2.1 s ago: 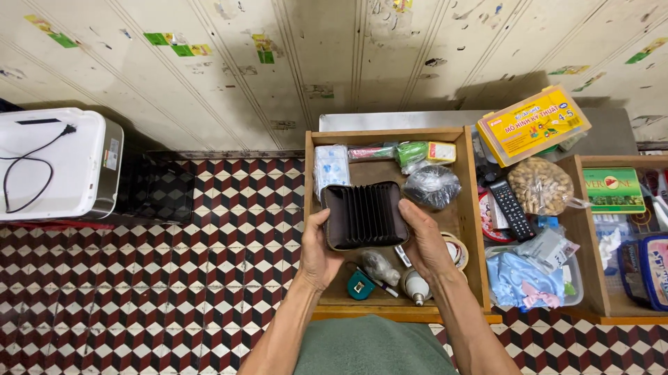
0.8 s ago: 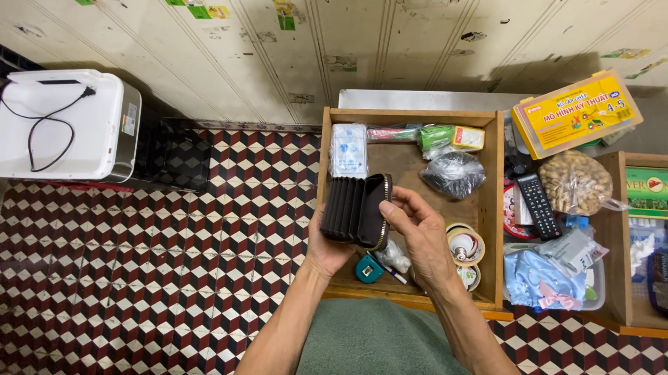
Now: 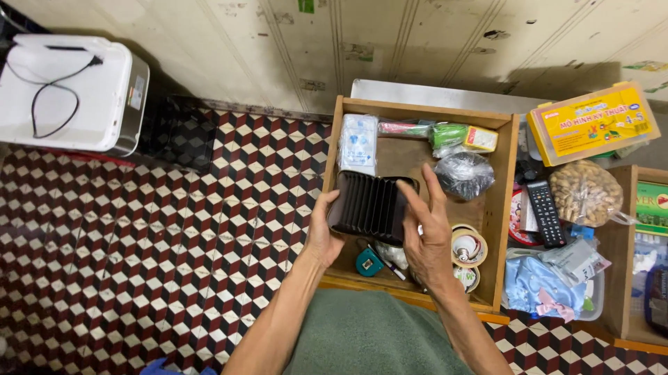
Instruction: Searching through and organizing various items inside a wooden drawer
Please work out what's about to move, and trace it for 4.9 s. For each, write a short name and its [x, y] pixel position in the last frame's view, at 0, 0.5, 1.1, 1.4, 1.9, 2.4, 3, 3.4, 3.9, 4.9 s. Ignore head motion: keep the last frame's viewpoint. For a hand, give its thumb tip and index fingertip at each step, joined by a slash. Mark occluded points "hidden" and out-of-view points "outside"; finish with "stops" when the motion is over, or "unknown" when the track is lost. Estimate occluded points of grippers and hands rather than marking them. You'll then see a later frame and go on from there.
brown checkered zip wallet: [373, 206] [371, 202] [372, 203] [374, 203] [385, 205] [370, 205] [367, 201] [361, 198] [357, 177] [368, 118]
teal tape measure: [368, 262] [368, 262] [368, 262] [368, 262] [368, 262] [368, 262] [368, 262] [368, 262] [368, 262] [376, 247]
left hand: [336, 190]/[348, 192] [329, 190]/[338, 202] [343, 200]/[352, 216] [348, 199]/[359, 215] [372, 201]/[370, 186] [371, 206]/[360, 184] [364, 211]/[371, 193] [360, 199]/[354, 186] [341, 176]/[345, 174] [368, 127]/[357, 103]
right hand: [411, 207]/[402, 180] [398, 209]/[405, 194] [400, 211]/[387, 199] [386, 214]/[391, 190] [394, 213]/[400, 181] [416, 202]/[408, 171] [392, 182]/[388, 184] [389, 190]/[386, 191] [371, 210]/[370, 212] [373, 257]/[376, 255]

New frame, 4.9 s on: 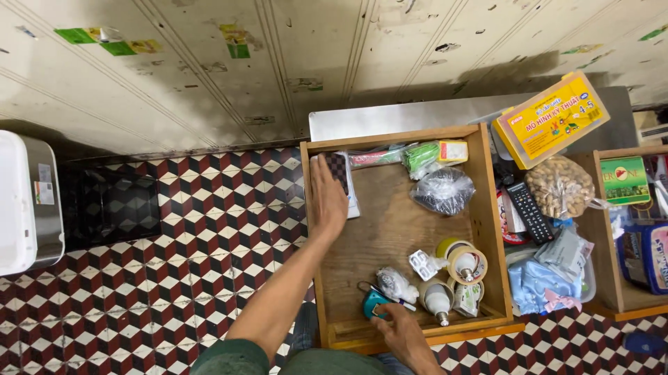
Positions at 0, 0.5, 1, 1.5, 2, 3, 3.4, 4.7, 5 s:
small knotted bag of grey items: [396, 284] [394, 284] [405, 289] [404, 276] [413, 272] [401, 257] [371, 182] stops
clear plastic bag: [427, 265] [427, 265] [427, 265] [427, 265] [427, 265] [427, 265] [427, 265] [493, 288] [490, 297]
silver pill blister packs: [422, 264] [422, 264] [422, 264] [422, 264] [422, 264] hidden hidden [496, 287] [500, 296]
teal tape measure: [375, 304] [382, 309] [392, 307] [388, 313] [376, 322] stops
left hand: [336, 182]/[317, 159] [339, 204]/[340, 175] [395, 318]/[381, 290] [390, 303]/[375, 287] [415, 275]/[407, 266] [397, 258]/[391, 260] [365, 204]/[355, 198] [498, 305]/[469, 279] [507, 323]/[486, 296]
right hand: [375, 319]/[377, 312] [395, 300]/[394, 274] [424, 312]/[421, 289] [467, 321]/[461, 301] [496, 327]/[487, 311] [408, 261]/[409, 258] [427, 220]/[432, 204] [500, 302]/[493, 272] [506, 311]/[496, 277]

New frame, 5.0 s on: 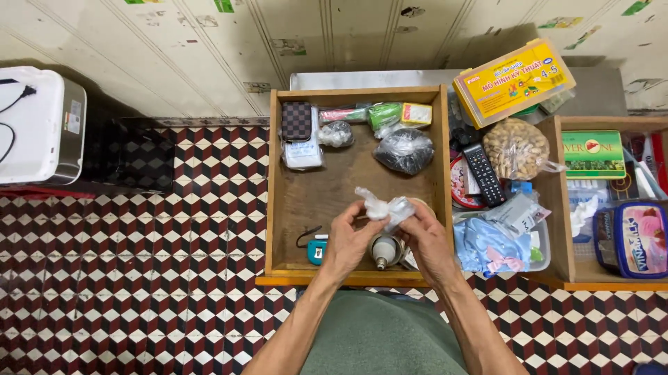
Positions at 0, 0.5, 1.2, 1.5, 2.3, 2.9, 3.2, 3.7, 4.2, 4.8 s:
clear plastic bag: [386, 209] [389, 213] [427, 260] [420, 246] [420, 238] [413, 222] [394, 231] [396, 235] [418, 237] [389, 226]
silver pill blister packs: [399, 211] [409, 233] [427, 273] [423, 266] [414, 246] [405, 244] [401, 243] [393, 242] [418, 242] [385, 239]
left hand: [389, 222]/[380, 205] [393, 234]/[393, 209] [429, 259]/[427, 227] [420, 245]/[420, 227] [423, 231]/[416, 208] [406, 221]/[411, 196] [389, 214]/[391, 189] [402, 225]/[401, 204] [407, 237]/[412, 217] [388, 220]/[389, 202]
right hand: [398, 221]/[398, 197] [399, 227]/[399, 212] [443, 238]/[444, 226] [427, 242]/[436, 226] [431, 229]/[429, 215] [414, 230]/[420, 215] [413, 230]/[417, 229] [408, 228]/[406, 221] [416, 219]/[407, 205] [402, 229]/[396, 215]

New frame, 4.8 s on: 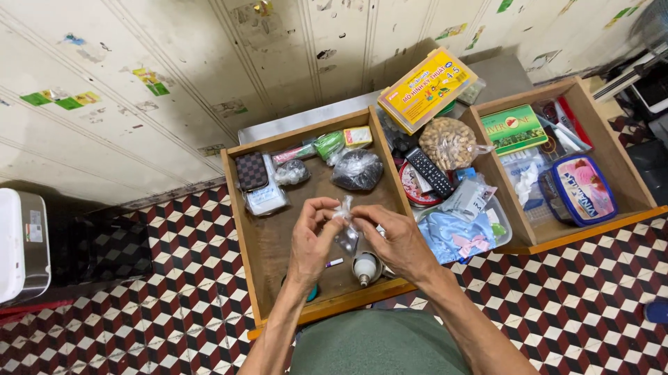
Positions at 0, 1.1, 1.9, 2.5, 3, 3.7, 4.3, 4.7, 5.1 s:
clear plastic bag: [347, 225] [346, 199] [356, 206] [332, 206] [341, 190] [337, 206] [340, 202] [354, 215] [357, 195]
silver pill blister packs: [348, 239] [346, 187] [353, 202] [318, 201] [312, 215] [286, 218] [287, 212] [305, 204] [338, 182]
left hand: [343, 219]/[340, 203] [337, 209]/[334, 193] [364, 212]/[359, 202] [331, 199]/[327, 193] [341, 203]/[327, 202] [315, 200]/[302, 204] [314, 194]/[302, 198] [342, 199]/[324, 194] [344, 215]/[346, 217]
right hand: [356, 224]/[348, 213] [353, 224]/[336, 209] [358, 216]/[358, 225] [392, 206]/[385, 209] [338, 204]/[335, 204] [400, 168]/[401, 158] [417, 175]/[418, 170] [386, 183]/[391, 151] [357, 180]/[360, 187]

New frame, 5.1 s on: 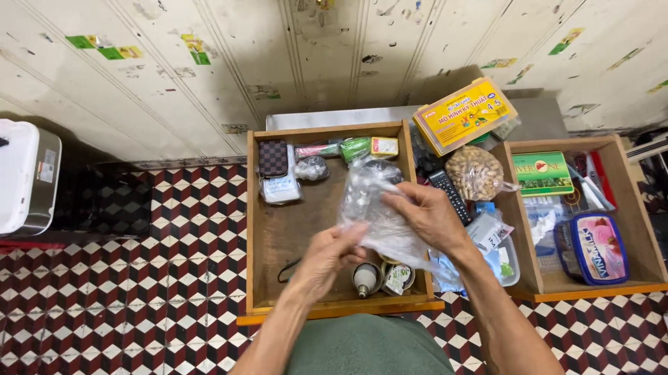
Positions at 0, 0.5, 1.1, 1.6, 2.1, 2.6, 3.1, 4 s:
clear plastic bag: [380, 214] [383, 221] [391, 226] [378, 218] [375, 229] [354, 222] [286, 249] [364, 280]
silver pill blister packs: [363, 196] [369, 200] [360, 220] [347, 221] [360, 233] [356, 235] [385, 227] [379, 226]
left hand: [363, 232]/[363, 232] [345, 243]/[346, 246] [370, 219]/[364, 216] [353, 210]/[350, 214] [343, 218]/[349, 236] [318, 205]/[344, 222] [322, 246]/[303, 209] [363, 236]/[361, 217]
right hand: [384, 199]/[385, 206] [406, 193]/[399, 191] [468, 172]/[470, 170] [392, 235]/[393, 232] [366, 238]/[361, 220] [357, 242]/[363, 227] [386, 244]/[390, 231] [409, 223]/[403, 216]

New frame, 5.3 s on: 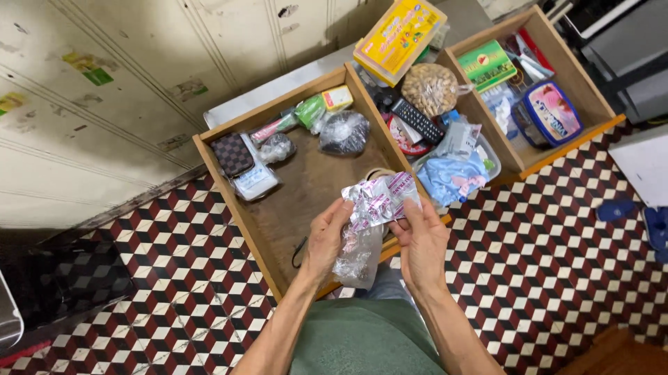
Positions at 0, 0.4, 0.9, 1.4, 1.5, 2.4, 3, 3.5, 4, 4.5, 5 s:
clear plastic bag: [358, 255] [352, 276] [345, 290] [352, 294] [352, 293] [341, 279] [341, 247] [326, 225] [324, 224] [344, 230] [335, 254]
silver pill blister packs: [382, 200] [384, 221] [370, 231] [379, 231] [380, 231] [368, 231] [393, 223] [374, 251] [379, 255] [333, 253] [325, 237]
left hand: [354, 200]/[350, 193] [364, 223]/[364, 210] [365, 231]/[363, 217] [363, 237]/[366, 223] [362, 237]/[365, 223] [362, 234]/[357, 223] [332, 217]/[341, 207] [289, 193]/[311, 188] [290, 197]/[302, 188] [307, 201]/[318, 197] [244, 232]/[262, 211]
right hand: [407, 201]/[407, 189] [382, 227]/[393, 211] [378, 236]/[391, 217] [390, 231]/[390, 221] [389, 231]/[392, 219] [377, 238]/[382, 215] [403, 238]/[402, 217] [390, 248]/[379, 245] [391, 245]/[384, 243] [341, 249]/[341, 239] [342, 242]/[343, 217]

